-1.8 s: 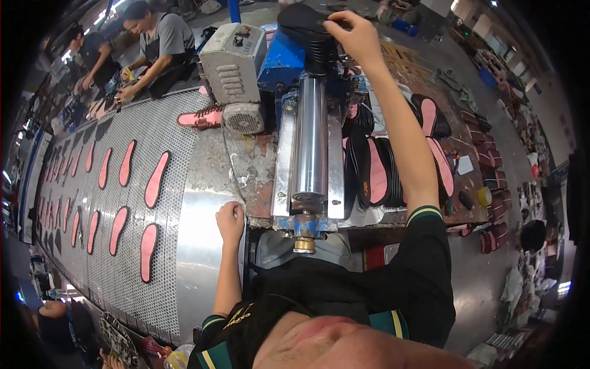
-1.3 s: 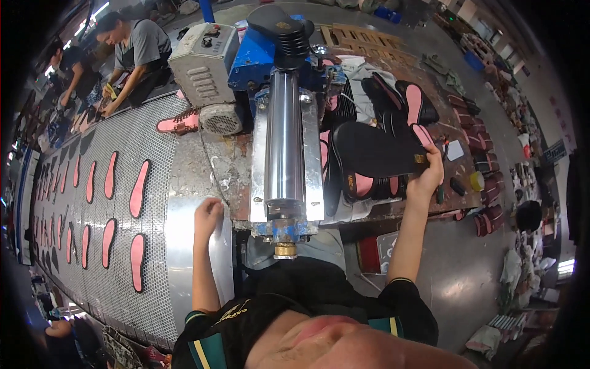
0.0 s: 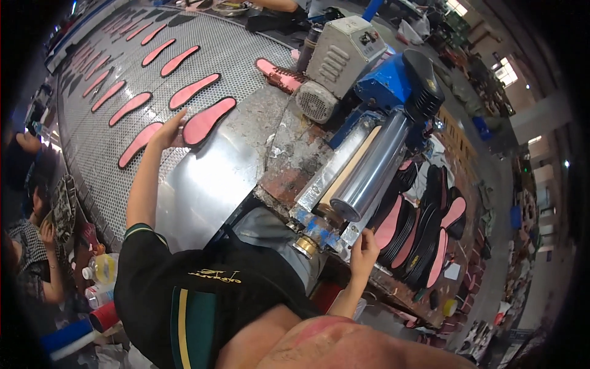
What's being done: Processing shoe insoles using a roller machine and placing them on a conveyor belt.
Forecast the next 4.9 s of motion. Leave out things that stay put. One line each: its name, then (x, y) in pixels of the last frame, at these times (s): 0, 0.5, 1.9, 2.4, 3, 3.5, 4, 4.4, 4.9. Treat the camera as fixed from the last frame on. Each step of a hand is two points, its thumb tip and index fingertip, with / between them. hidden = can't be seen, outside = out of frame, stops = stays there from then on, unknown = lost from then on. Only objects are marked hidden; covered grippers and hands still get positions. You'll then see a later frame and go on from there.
pink and black insole: (208, 120) (220, 111) (219, 92) stops
pink and black insole: hidden hidden (433, 250) (401, 206) (336, 142) (227, 144) (165, 156) (158, 145) (158, 145)
left hand: (187, 111)/(195, 124) (204, 113)/(204, 114) (248, 146)/(240, 151) (296, 121)/(301, 116) (307, 149)/(333, 117) (223, 147)/(225, 140) (166, 164)/(172, 164) (206, 155)/(209, 159) (252, 145)/(253, 154)
right hand: (359, 232)/(357, 230) (363, 239)/(359, 236) (413, 267)/(417, 265) (419, 239)/(423, 224) (315, 269)/(310, 269) (312, 271)/(314, 266) (307, 264)/(316, 257) (310, 261)/(305, 262) (339, 289)/(336, 286)

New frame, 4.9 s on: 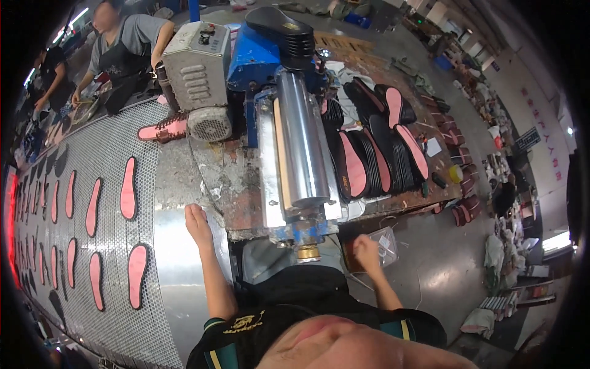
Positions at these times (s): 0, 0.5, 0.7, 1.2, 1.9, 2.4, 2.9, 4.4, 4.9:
pink and black insole: (278, 20) (278, 20) (274, 20) (321, 20) (330, 228) (333, 237) (306, 255) (368, 163) (266, 152)
left hand: (193, 205)/(200, 211) (205, 205)/(207, 215) (210, 205)/(211, 216) (207, 202)/(209, 212) (203, 202)/(199, 206) (210, 202)/(205, 207) (211, 204)/(207, 211) (208, 178)/(206, 180) (237, 184)/(245, 129)
right hand: (361, 243)/(357, 244) (319, 34)/(316, 26) (287, 27)/(299, 15) (363, 52)/(364, 38) (330, 246)/(331, 237) (325, 241)/(329, 231) (311, 260)/(313, 244) (394, 185)/(393, 169) (354, 223)/(358, 221)

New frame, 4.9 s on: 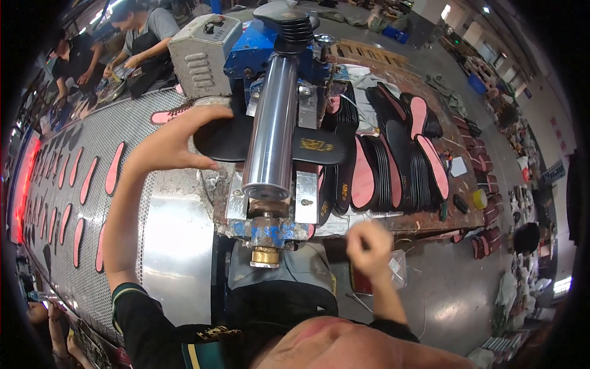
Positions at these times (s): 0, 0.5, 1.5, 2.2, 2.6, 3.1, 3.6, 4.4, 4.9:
pink and black insole: (254, 140) (164, 157) (111, 162) stops
pink and black insole: hidden hidden hidden (366, 171) (362, 162) (368, 161) (397, 159) (258, 118) (180, 185)
left hand: (215, 169)/(230, 112) (153, 190)/(160, 171) (134, 173)/(134, 176) (189, 205)/(188, 203) (191, 197)/(187, 205) (191, 195)/(188, 204) (193, 197)/(189, 205) (229, 147)/(234, 95) (183, 193)/(191, 178)
right hand: (348, 236)/(353, 234) (303, 277)/(314, 290) (295, 275)/(305, 288) (346, 206)/(358, 192) (364, 198)/(369, 192) (365, 199)/(384, 182) (428, 193)/(434, 185) (351, 226)/(343, 220) (309, 266)/(306, 272)

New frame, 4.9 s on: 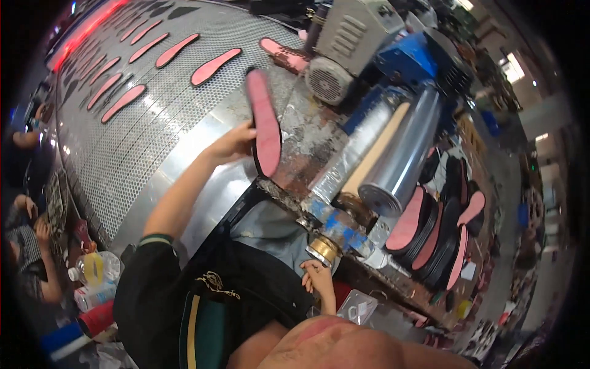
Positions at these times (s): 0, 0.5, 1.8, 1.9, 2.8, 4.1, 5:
pink and black insole: (264, 122) (150, 121) (128, 100) stops
left hand: (256, 129)/(269, 120) (148, 125)/(156, 122) (263, 146)/(254, 151) (263, 145)/(254, 150) unknown

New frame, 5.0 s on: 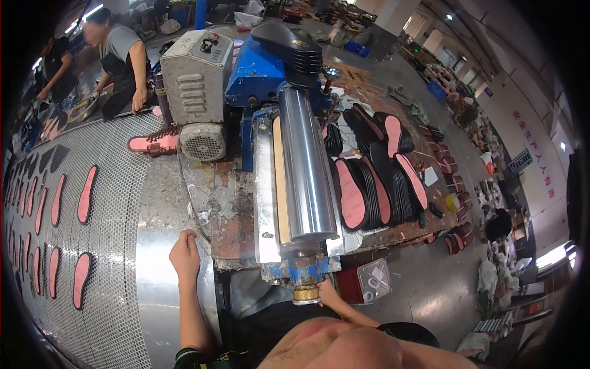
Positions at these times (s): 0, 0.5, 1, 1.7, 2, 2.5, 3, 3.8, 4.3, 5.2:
pink and black insole: (286, 37) (286, 37) (281, 34) (347, 155) (261, 159) (185, 178) (119, 283) (105, 189) stops
left hand: (191, 236)/(193, 236) (195, 235)/(194, 237) (201, 238)/(200, 241) (215, 191)/(210, 162) (235, 201)/(240, 142) (165, 229)/(162, 192) (101, 303)/(116, 302) (140, 213)/(143, 224) (158, 231)/(154, 239) (155, 232)/(153, 232)
right hand: (310, 286)/(308, 290) (407, 164)/(404, 163) (301, 42)/(311, 29) (395, 152)/(385, 140) (368, 223)/(355, 224) (303, 288)/(311, 301) (305, 285)/(314, 299) (309, 290)/(310, 300) (301, 290)/(307, 304) (386, 205)/(395, 199)

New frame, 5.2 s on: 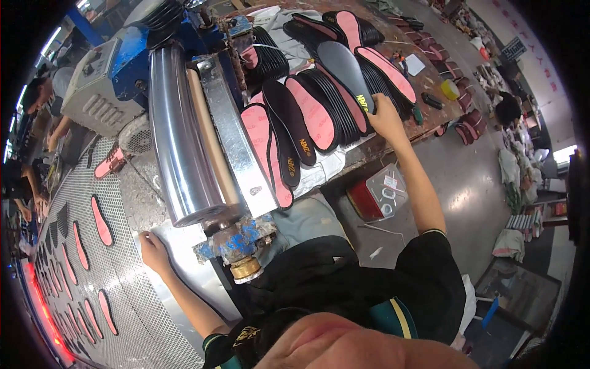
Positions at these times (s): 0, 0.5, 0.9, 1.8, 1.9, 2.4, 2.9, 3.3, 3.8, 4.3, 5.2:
pink and black insole: (347, 76) (327, 64) (201, 105) (142, 268) (129, 280) (115, 315) stops
pink and black insole: (150, 10) (150, 10) hidden hidden hidden hidden hidden (148, 13) outside (216, 101) (136, 273)
left hand: (150, 234)/(149, 234) (143, 220)/(146, 213) (163, 168)/(143, 117) (150, 268)/(151, 259) (137, 281)/(138, 272) (134, 287)/(137, 283) (162, 237)/(171, 242) (170, 229)/(172, 226) (172, 231)/(173, 226) (163, 183)/(138, 127) (126, 294)/(138, 284)
right hand: (364, 109)/(375, 99) (401, 65)/(389, 54) (324, 104)/(301, 100) (312, 230)/(319, 236) (311, 230)/(318, 236) (310, 230)/(318, 237) (369, 222)/(350, 221) (143, 12)/outside outside (311, 103)/(300, 86) (312, 209)/(320, 223)

